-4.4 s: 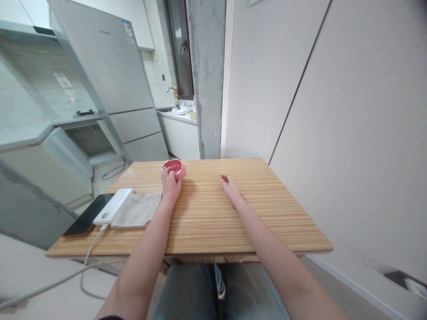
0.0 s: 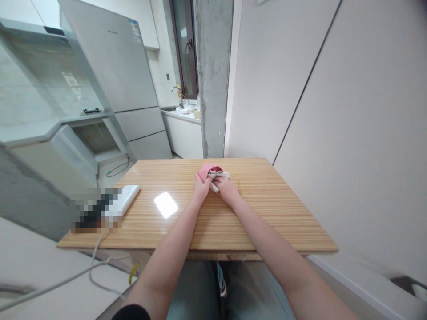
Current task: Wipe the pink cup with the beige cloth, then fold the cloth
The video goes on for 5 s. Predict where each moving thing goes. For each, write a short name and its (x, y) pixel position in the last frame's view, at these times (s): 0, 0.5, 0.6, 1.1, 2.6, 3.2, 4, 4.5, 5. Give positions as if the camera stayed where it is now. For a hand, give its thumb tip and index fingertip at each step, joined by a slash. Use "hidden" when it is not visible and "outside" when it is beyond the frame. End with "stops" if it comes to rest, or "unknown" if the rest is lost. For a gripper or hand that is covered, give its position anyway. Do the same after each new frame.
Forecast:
left hand: (210, 177)/(204, 173) (213, 178)/(204, 171) (210, 178)/(204, 171) (213, 177)/(206, 171) (220, 180)/(210, 174) (213, 176)/(204, 167) stops

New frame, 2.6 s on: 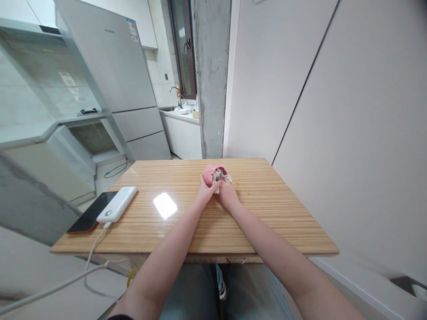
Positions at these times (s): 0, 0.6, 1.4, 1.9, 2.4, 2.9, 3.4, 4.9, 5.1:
beige cloth: (221, 180) (219, 181) (217, 182) (218, 181) (218, 183) (217, 181) (236, 168) (216, 177) (216, 176)
left hand: (219, 180)/(208, 174) (211, 177)/(203, 168) (211, 179)/(205, 170) (213, 179)/(201, 168) (212, 180)/(202, 166) (209, 180)/(201, 165) (206, 176)/(201, 170) unknown
right hand: (215, 186)/(213, 185) (215, 186)/(212, 185) (215, 187)/(212, 185) (215, 189)/(211, 186) (215, 188)/(212, 187) (214, 186)/(211, 183) (229, 177)/(226, 169) (215, 189)/(212, 173) (211, 190)/(216, 171)

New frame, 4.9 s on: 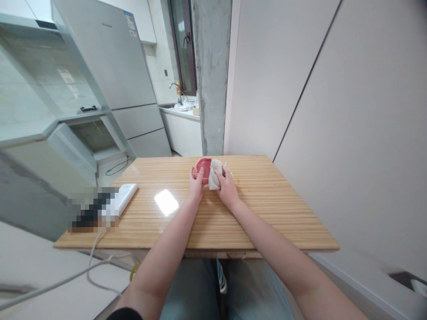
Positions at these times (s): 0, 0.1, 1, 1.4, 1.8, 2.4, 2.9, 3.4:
right hand: (216, 185)/(212, 170) (212, 187)/(216, 168) (216, 186)/(209, 178) (215, 187)/(211, 174) (211, 188)/(209, 177) (212, 189)/(208, 175) (218, 184)/(211, 180) (219, 182)/(211, 181)

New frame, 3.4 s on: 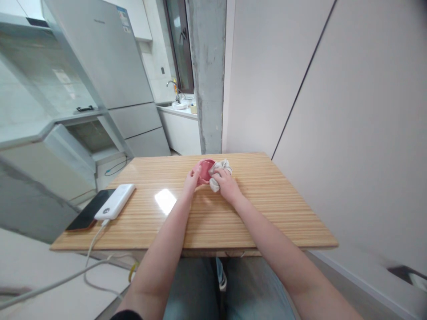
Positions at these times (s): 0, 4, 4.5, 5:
right hand: (216, 181)/(209, 179) (222, 169)/(217, 173) stops

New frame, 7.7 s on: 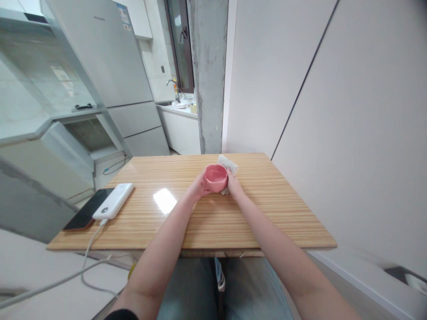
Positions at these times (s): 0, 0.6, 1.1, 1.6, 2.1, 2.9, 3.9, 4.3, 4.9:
pink cup: (216, 178) (216, 179) (216, 180) (208, 173) (207, 173) (214, 179) (216, 177) (244, 165) (262, 169)
beige cloth: (228, 168) (226, 167) (226, 167) (221, 183) (221, 182) (228, 176) (219, 190) (219, 190) (217, 184)
right hand: (225, 168)/(220, 171) (226, 168)/(221, 172) (225, 169)/(220, 171) (223, 171)/(216, 170) (224, 172)/(216, 170) (228, 171)/(221, 168) (227, 170)/(227, 163) (253, 165)/(252, 162) (272, 164)/(272, 167)

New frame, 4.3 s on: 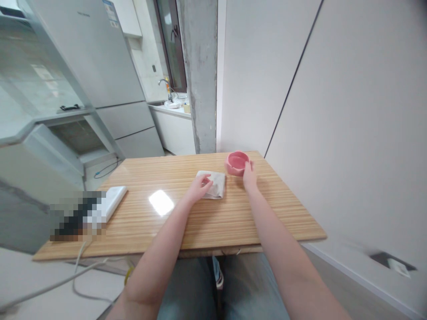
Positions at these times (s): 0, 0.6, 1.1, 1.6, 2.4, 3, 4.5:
pink cup: (238, 164) (255, 166) stops
beige cloth: (213, 185) (211, 183) (210, 184) (210, 183) (207, 182) stops
left hand: (214, 182)/(214, 177) (216, 202)/(219, 189) (210, 191)/(214, 190) (206, 177)/(204, 182) (182, 176)/(179, 174) (181, 180)/(180, 175) (188, 183)/(187, 183)
right hand: (246, 163)/(245, 160) (265, 162)/(265, 164) (268, 163)/(266, 167) (265, 157)/(267, 153) (230, 171)/(232, 163) (233, 178)/(232, 171) (229, 179)/(228, 176)

